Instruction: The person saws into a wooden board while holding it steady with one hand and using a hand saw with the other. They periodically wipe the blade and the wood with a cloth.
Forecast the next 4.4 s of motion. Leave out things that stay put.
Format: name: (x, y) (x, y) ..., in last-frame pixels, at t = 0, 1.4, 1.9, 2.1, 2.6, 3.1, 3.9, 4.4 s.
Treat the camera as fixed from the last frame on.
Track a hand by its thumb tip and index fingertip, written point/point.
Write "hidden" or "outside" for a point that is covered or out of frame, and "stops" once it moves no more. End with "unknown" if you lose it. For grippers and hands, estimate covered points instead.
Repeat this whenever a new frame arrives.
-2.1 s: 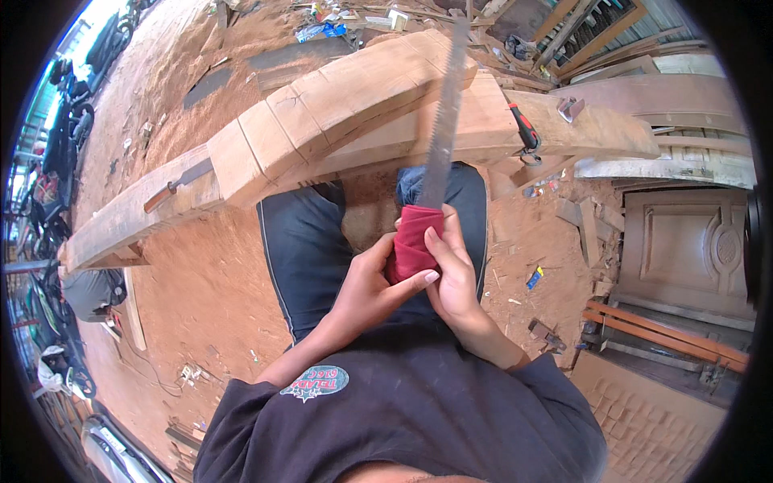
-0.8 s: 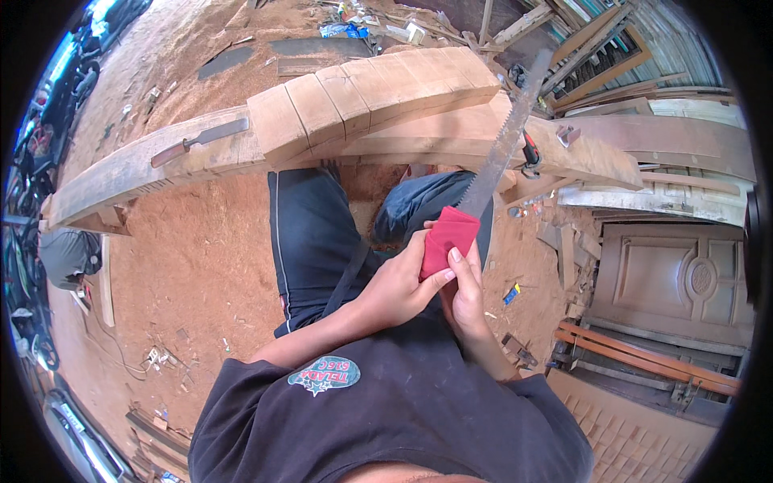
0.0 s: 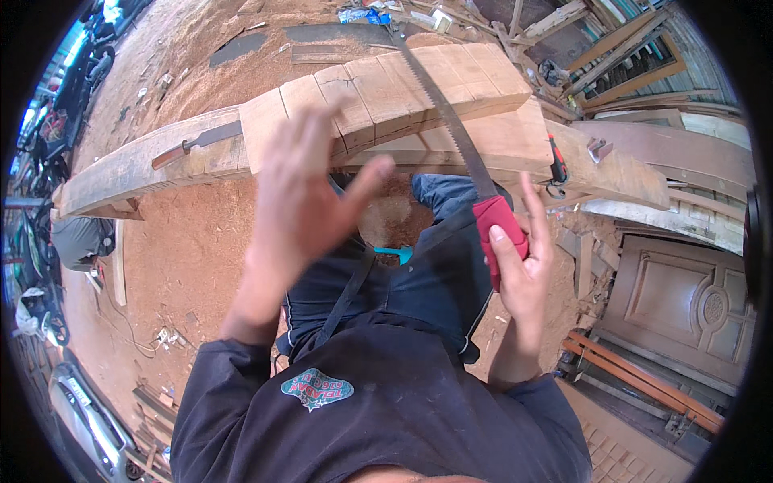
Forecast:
hand saw with red cloth-wrapped handle: (476, 167) (448, 164) (501, 152) (475, 156) (385, 111) (487, 161) (474, 184) (451, 190)
left hand: (381, 172)/(352, 99) (355, 144)/(317, 69) (361, 123)/(342, 83) (452, 218)/(448, 186) (415, 172)/(421, 144) (479, 233)/(478, 209) (463, 263)/(482, 257) (337, 160)/(324, 118)
right hand: (494, 228)/(503, 188) (477, 231)/(463, 171) (510, 208)/(493, 177) (489, 217)/(477, 181) (490, 215)/(485, 165) (467, 249)/(474, 186) (501, 257)/(450, 271) (490, 227)/(455, 277)

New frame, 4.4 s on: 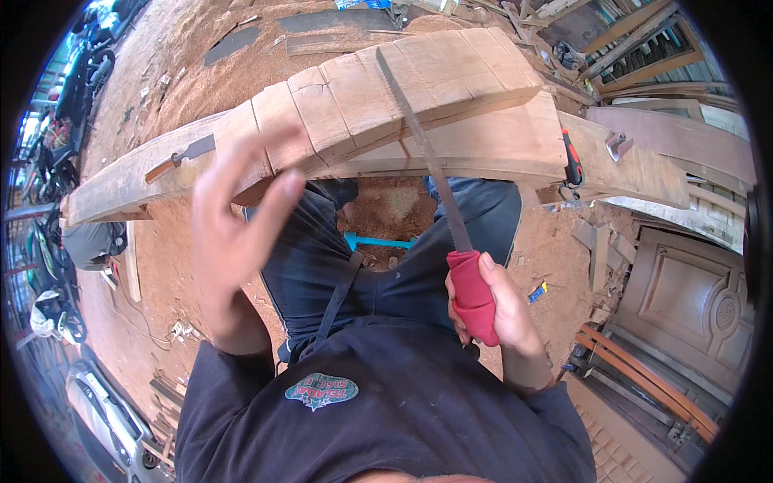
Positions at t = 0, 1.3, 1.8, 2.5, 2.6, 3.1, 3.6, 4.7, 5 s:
hand saw with red cloth-wrapped handle: (448, 203) (441, 171) (445, 180) (440, 174) (450, 169) (449, 162) (418, 144) (416, 131) (407, 119)
left hand: (308, 186)/(296, 134) (349, 170)/(298, 77) (346, 168)/(296, 80) (343, 161)/(293, 79) stops
right hand: (489, 246)/(451, 297) (468, 216)/(446, 283) (476, 237)/(448, 296) (462, 232)/(471, 253) (467, 221)/(480, 251) (473, 227)/(474, 190) (452, 225)/(434, 146) (454, 216)/(435, 134) (445, 201)/(422, 119)

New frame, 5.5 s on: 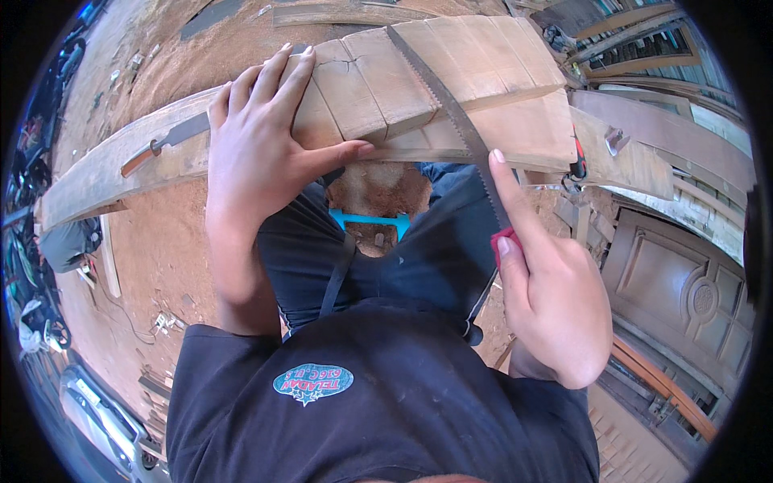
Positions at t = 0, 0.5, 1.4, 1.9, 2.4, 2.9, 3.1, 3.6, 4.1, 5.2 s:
hand saw with red cloth-wrapped handle: (475, 145) (459, 121) (458, 120) (460, 115) (480, 159) (449, 100) (467, 143) (442, 95) (433, 78) (451, 107)
right hand: (500, 234)/(491, 143) (487, 212)/(478, 126) (492, 218)/(482, 133) (490, 222)/(478, 138) (501, 243)/(492, 161) (477, 199)/(469, 116) (490, 239)/(483, 159) (475, 191)/(462, 111) (467, 176)/(458, 99) (483, 203)/(474, 127)

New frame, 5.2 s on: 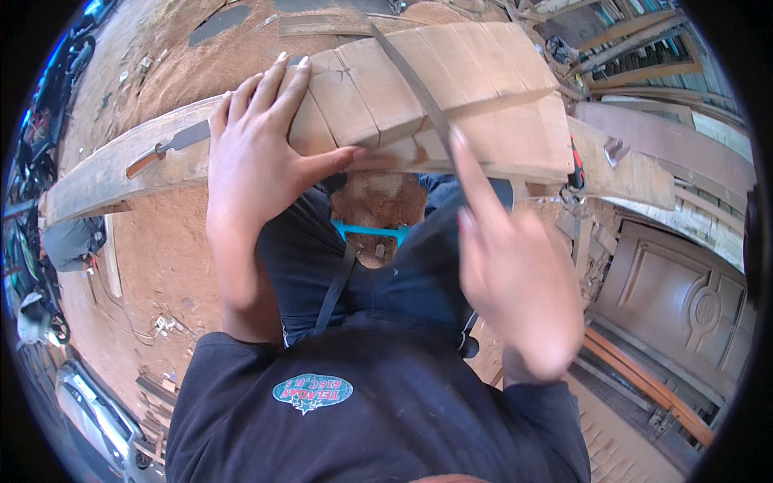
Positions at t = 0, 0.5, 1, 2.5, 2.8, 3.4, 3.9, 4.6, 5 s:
hand saw with red cloth-wrapped handle: (437, 118) (411, 77) (424, 108) (443, 116) (445, 125) (439, 110) (446, 130) (423, 107) (440, 134)
right hand: (469, 212)/(460, 137) (447, 165)/(430, 88) (463, 193)/(449, 114) (473, 195)/(462, 114) (479, 206)/(462, 124) (479, 195)/(458, 112) (488, 220)/(473, 139) (459, 199)/(449, 119) (471, 225)/(465, 143)

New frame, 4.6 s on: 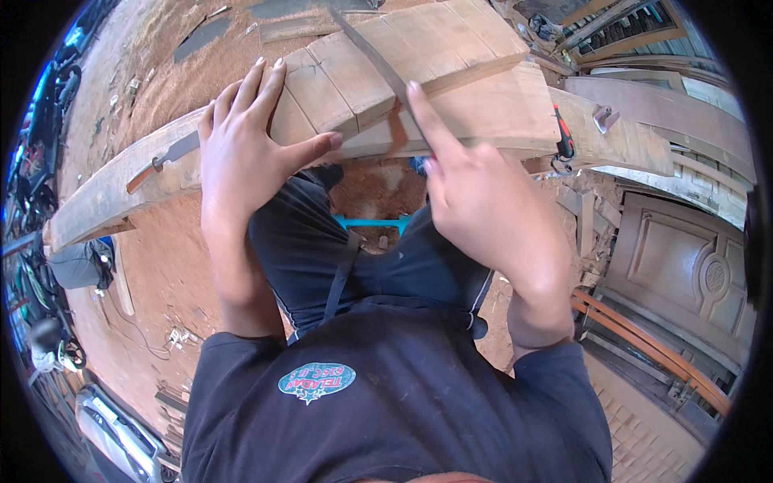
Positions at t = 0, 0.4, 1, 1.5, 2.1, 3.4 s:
hand saw with red cloth-wrapped handle: (401, 91) (420, 115) (423, 120) (405, 86) stops
right hand: (446, 175)/(428, 99) (461, 201)/(446, 121) (463, 218)/(447, 134) (447, 168)/(426, 93) (451, 176)/(429, 104) (451, 180)/(438, 107)

